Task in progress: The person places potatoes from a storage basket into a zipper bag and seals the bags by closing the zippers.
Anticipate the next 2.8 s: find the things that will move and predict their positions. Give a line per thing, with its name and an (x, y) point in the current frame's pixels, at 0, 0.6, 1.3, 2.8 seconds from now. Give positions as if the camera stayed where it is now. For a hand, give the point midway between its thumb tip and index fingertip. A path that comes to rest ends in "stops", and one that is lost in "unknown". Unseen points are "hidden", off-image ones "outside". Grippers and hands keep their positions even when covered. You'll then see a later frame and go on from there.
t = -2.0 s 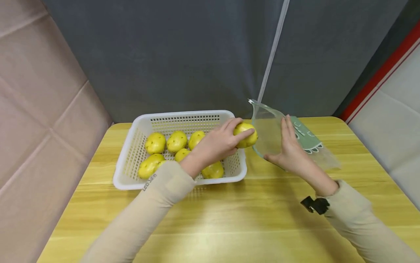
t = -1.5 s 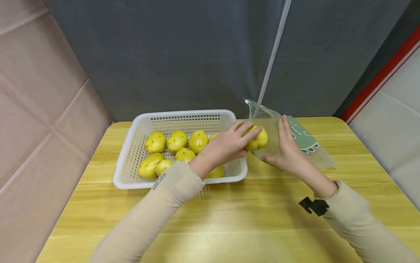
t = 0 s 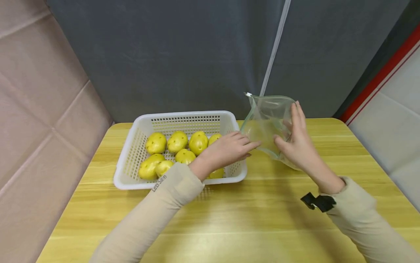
clear zipper bag with green print: (272, 133) (267, 136) (262, 137) (268, 131)
left hand: (255, 149) (246, 148) (243, 146) (235, 128)
right hand: (286, 117) (277, 131) (273, 148) (290, 126)

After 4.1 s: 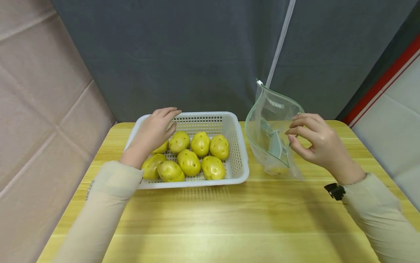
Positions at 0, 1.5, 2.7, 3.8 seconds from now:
yellow potato: (171, 172) (171, 172) (171, 172) (176, 162)
left hand: (177, 118) (169, 166) (168, 172) (172, 162)

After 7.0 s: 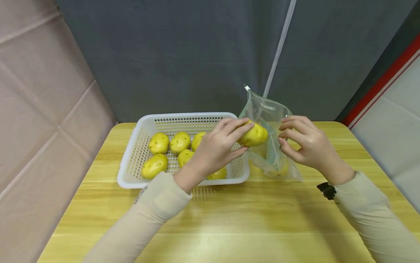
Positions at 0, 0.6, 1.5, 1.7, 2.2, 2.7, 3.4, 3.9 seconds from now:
yellow potato: (253, 134) (253, 139) (270, 145) stops
left hand: (251, 136) (256, 138) (249, 154) (246, 152) (241, 149) (234, 142) (230, 134) (209, 132)
right hand: (282, 139) (284, 135) (294, 126) (292, 128) (291, 133) (289, 137) stops

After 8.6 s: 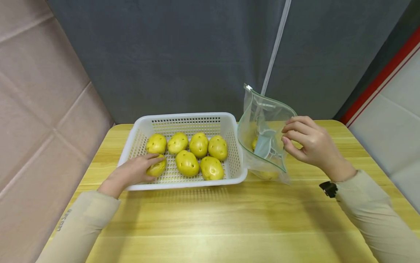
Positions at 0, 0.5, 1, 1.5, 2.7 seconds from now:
yellow potato: (154, 167) (155, 165) (156, 158) (161, 150) (183, 132)
left hand: (158, 170) (158, 169) (158, 163) (164, 155) (187, 140)

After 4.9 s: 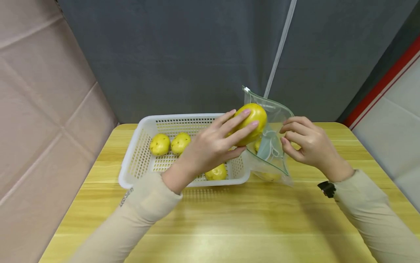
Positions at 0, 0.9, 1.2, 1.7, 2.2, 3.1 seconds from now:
yellow potato: (249, 123) (259, 127) (257, 130) (266, 152) (262, 166) (262, 166)
left hand: (252, 136) (262, 137) (260, 136) (254, 136) (229, 135) (203, 149)

